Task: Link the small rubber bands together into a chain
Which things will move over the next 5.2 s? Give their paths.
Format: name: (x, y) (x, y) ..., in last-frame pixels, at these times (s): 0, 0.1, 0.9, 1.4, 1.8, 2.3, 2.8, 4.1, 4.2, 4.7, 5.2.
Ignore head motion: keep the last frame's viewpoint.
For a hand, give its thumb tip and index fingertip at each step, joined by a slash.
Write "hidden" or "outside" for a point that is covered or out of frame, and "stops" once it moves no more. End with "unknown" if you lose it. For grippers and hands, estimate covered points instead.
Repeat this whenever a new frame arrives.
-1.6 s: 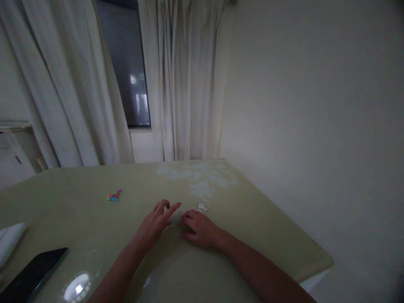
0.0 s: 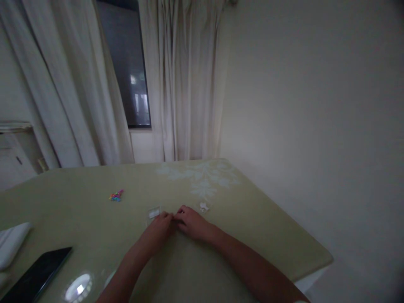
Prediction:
left hand: (171, 226)/(176, 223) (171, 222)/(175, 223) (170, 218)/(176, 212) (177, 220)/(179, 217) (174, 214)/(177, 215) (171, 217)/(176, 213) (178, 224)/(181, 214) (174, 218)/(180, 216) (175, 219)/(180, 217) (182, 226)/(182, 218) (179, 220)/(182, 219)
right hand: (175, 226)/(172, 223) (176, 224)/(172, 222) (180, 213)/(177, 207) (180, 218)/(178, 219) (180, 214)/(178, 214) (179, 214)/(178, 207) (181, 222)/(178, 216) (183, 215)/(179, 215) (181, 217)/(179, 215) (181, 231)/(179, 218) (182, 219)/(180, 219)

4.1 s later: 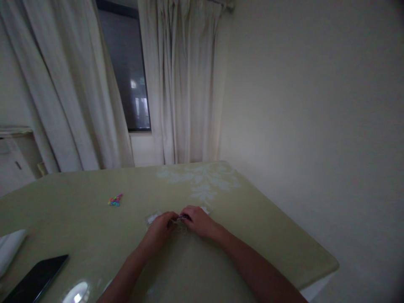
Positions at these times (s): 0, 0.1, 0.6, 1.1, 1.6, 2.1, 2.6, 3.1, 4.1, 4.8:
left hand: (174, 224)/(180, 222) (175, 224)/(180, 222) (182, 231)/(183, 223) (179, 225)/(182, 225) (174, 226)/(176, 216) (180, 226)/(181, 224) (178, 224)/(179, 225) (170, 225)/(178, 220) (177, 228)/(176, 227) (174, 221)/(179, 220)
right hand: (183, 220)/(180, 220) (182, 222)/(179, 220) (182, 237)/(180, 223) (183, 224)/(180, 225) (180, 229)/(178, 215) (181, 227)/(177, 225) (181, 223)/(178, 224) (181, 221)/(178, 218) (179, 228)/(178, 223) (182, 219)/(178, 210)

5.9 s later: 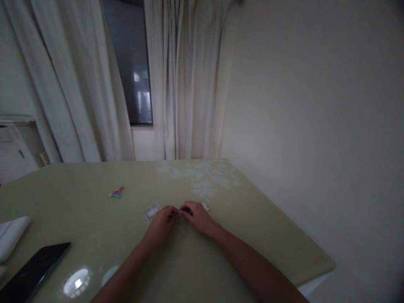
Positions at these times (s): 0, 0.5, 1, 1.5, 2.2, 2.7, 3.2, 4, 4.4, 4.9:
left hand: (177, 215)/(179, 216) (171, 222)/(175, 212) (178, 219)/(179, 217) (176, 213)/(180, 214) (174, 223)/(176, 212) (176, 224)/(178, 214) (178, 220)/(179, 220) (174, 214)/(180, 210) (171, 231)/(176, 212) (177, 218)/(179, 219)
right hand: (181, 214)/(180, 213) (183, 212)/(179, 210) (181, 220)/(177, 215) (181, 213)/(178, 213) (182, 209)/(177, 206) (182, 211)/(180, 204) (183, 219)/(180, 217) (182, 208)/(179, 210) (182, 231)/(179, 210) (178, 220)/(179, 217)

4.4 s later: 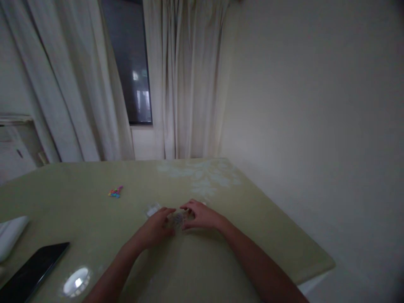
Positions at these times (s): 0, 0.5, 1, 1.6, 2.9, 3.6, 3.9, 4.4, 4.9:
left hand: (171, 230)/(176, 211) (177, 217)/(179, 218) (175, 213)/(180, 215) (172, 215)/(178, 209) (171, 215)/(178, 215) (157, 214)/(160, 212) (165, 218)/(163, 222) (171, 218)/(175, 218) (173, 215)/(175, 215)
right hand: (182, 231)/(179, 209) (178, 219)/(179, 217) (181, 212)/(180, 213) (182, 226)/(180, 209) (181, 210)/(180, 210) (187, 208)/(185, 208) (185, 215)/(184, 212) (187, 224)/(185, 225) (186, 212)/(184, 210)

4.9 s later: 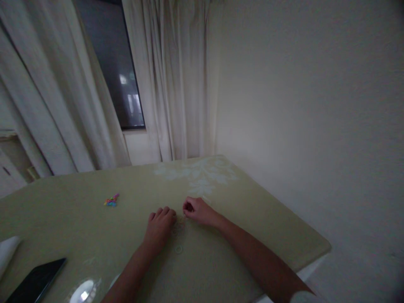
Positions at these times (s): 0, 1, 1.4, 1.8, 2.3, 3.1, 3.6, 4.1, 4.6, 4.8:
small bunch of yellow rubber bands: (184, 212) (178, 208) (177, 210) (169, 205) (169, 207) (177, 211) (172, 207) (174, 209) (175, 211) (169, 203)
left hand: (172, 218)/(174, 217) (174, 212)/(178, 209) (175, 211)/(179, 209) (169, 204)/(168, 204) (168, 204)/(164, 205) (177, 213)/(177, 211) (172, 208)/(171, 209) (175, 210)/(174, 211) (176, 210)/(175, 211) (170, 204)/(169, 204)
right hand: (185, 213)/(183, 211) (179, 209)/(178, 206) (176, 211)/(177, 208) (181, 221)/(181, 219) (182, 218)/(182, 217) (176, 210)/(178, 211) (180, 223)/(180, 220) (179, 210)/(180, 212) (175, 207)/(177, 210) (171, 226)/(170, 223)

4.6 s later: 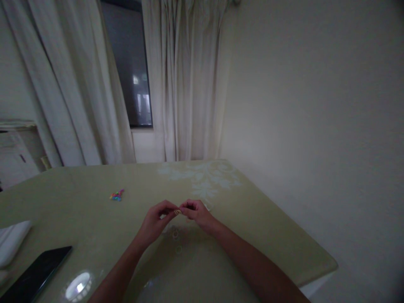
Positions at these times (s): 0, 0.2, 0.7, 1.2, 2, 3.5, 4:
small bunch of yellow rubber bands: (178, 211) (173, 203) (172, 204) (172, 205) (174, 208) (177, 208) (177, 209)
left hand: (179, 211)/(178, 212) (173, 204)/(173, 204) (173, 204)/(171, 205) (173, 204)/(171, 205) (173, 207)/(175, 206) (179, 209)/(178, 210) (179, 209)/(176, 210)
right hand: (178, 208)/(179, 211) (173, 226)/(172, 223) (175, 234)/(175, 227) (179, 232)/(177, 227) (181, 210)/(181, 213) (180, 208)/(181, 210) (180, 209)/(182, 210)

